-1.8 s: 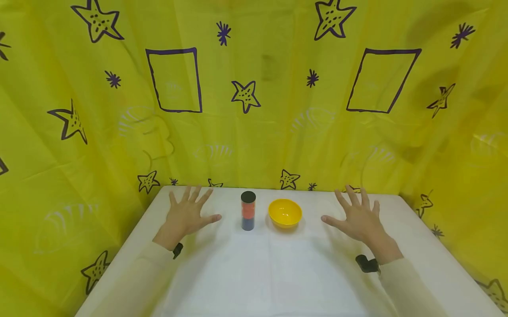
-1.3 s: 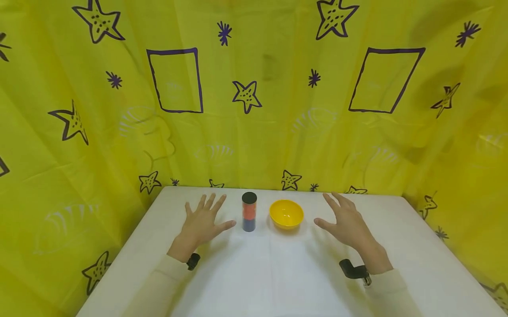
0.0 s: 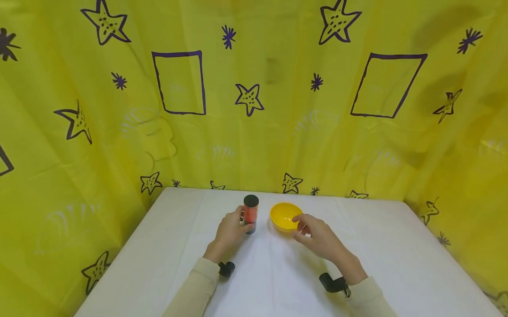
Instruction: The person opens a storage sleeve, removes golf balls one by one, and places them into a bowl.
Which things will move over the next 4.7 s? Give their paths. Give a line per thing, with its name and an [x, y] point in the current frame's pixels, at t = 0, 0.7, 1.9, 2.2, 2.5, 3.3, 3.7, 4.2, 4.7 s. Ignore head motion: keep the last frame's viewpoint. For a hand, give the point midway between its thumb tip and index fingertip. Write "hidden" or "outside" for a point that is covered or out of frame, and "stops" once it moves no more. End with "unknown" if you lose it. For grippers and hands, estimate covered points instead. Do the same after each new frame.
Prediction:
clear plastic sleeve: [251, 216] [260, 220] [270, 225] [269, 225] [269, 226] [262, 222] stops
black sleeve cap: [251, 201] [270, 214] [289, 223] [288, 223] [288, 224] [303, 216] [297, 219] [286, 232] [279, 241]
orange golf ball: [251, 209] [264, 218] [279, 225] [279, 225] [279, 225] [273, 222] stops
orange golf ball: [251, 217] [258, 221] [266, 225] [266, 225] [266, 226] [258, 223] stops
left hand: [255, 219] [263, 223] [270, 228] [271, 228] [271, 229] [264, 228] [262, 225] stops
right hand: [297, 229] [289, 229] [290, 224] [290, 224] [290, 225] [304, 216] [300, 221] [291, 235] [285, 244]

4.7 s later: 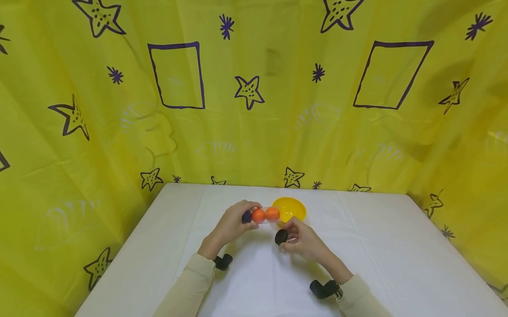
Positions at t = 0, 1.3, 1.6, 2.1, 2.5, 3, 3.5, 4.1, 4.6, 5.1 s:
black sleeve cap: [281, 237] [278, 248] stops
orange golf ball: [272, 214] [271, 214] [272, 216] [274, 219] [275, 221] [276, 220] [276, 220] [276, 219] [282, 220] [287, 220]
orange golf ball: [259, 216] [257, 215] [258, 217] [260, 219] [260, 219] [261, 219] [262, 217] [261, 216] [270, 218] [271, 218]
right hand: [286, 240] [285, 249] [286, 244] [290, 232] [288, 227] stops

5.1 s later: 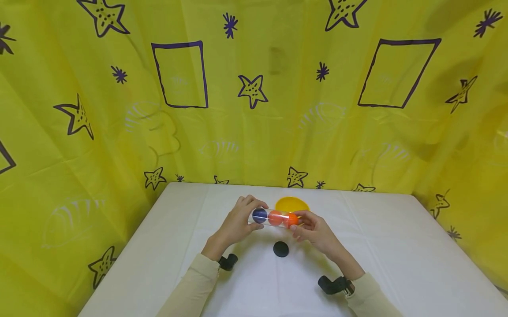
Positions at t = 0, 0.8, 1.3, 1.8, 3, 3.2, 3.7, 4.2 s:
orange golf ball: [291, 220] [294, 219] [298, 215] [304, 213] [303, 205] [302, 204] [298, 205] [295, 205]
blue golf ball: [260, 216] [259, 215] [251, 215] stops
right hand: [295, 222] [297, 221] [302, 217] [307, 215] [308, 206] [306, 204] [303, 205] [299, 206]

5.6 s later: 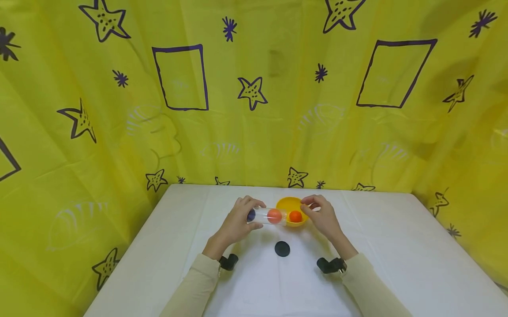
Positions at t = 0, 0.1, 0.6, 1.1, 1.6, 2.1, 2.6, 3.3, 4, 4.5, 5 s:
orange golf ball: [275, 216] [274, 216] [274, 217] [275, 218] [283, 221] [288, 220] [293, 219] [298, 218] [305, 213] [312, 212] [315, 212]
blue golf ball: [251, 215] [250, 215] [250, 215] [253, 216] [263, 217] [273, 218] [273, 217] stops
right hand: [306, 205] [304, 206] [292, 224] [290, 224] [291, 225] [294, 224] [296, 222] [300, 220] [309, 216] [315, 213] [318, 213]

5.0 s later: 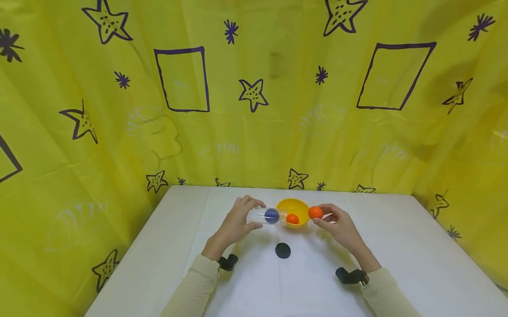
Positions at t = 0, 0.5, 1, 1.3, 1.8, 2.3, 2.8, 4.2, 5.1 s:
orange golf ball: [316, 213] [313, 207] [304, 207] [302, 207] [299, 206] [290, 210] stops
right hand: [318, 214] [317, 208] [307, 208] [305, 208] [302, 206] [305, 205] [307, 205] [293, 224] [292, 223]

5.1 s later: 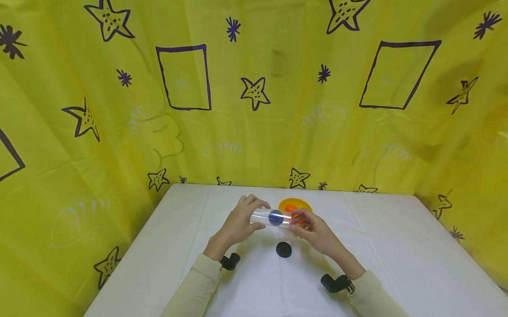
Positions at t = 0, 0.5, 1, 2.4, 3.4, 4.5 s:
blue golf ball: [275, 217] [277, 217] [280, 218] [293, 219] [303, 215] [310, 209]
right hand: [294, 223] [295, 224] [294, 224] [297, 223] [307, 217] [315, 210]

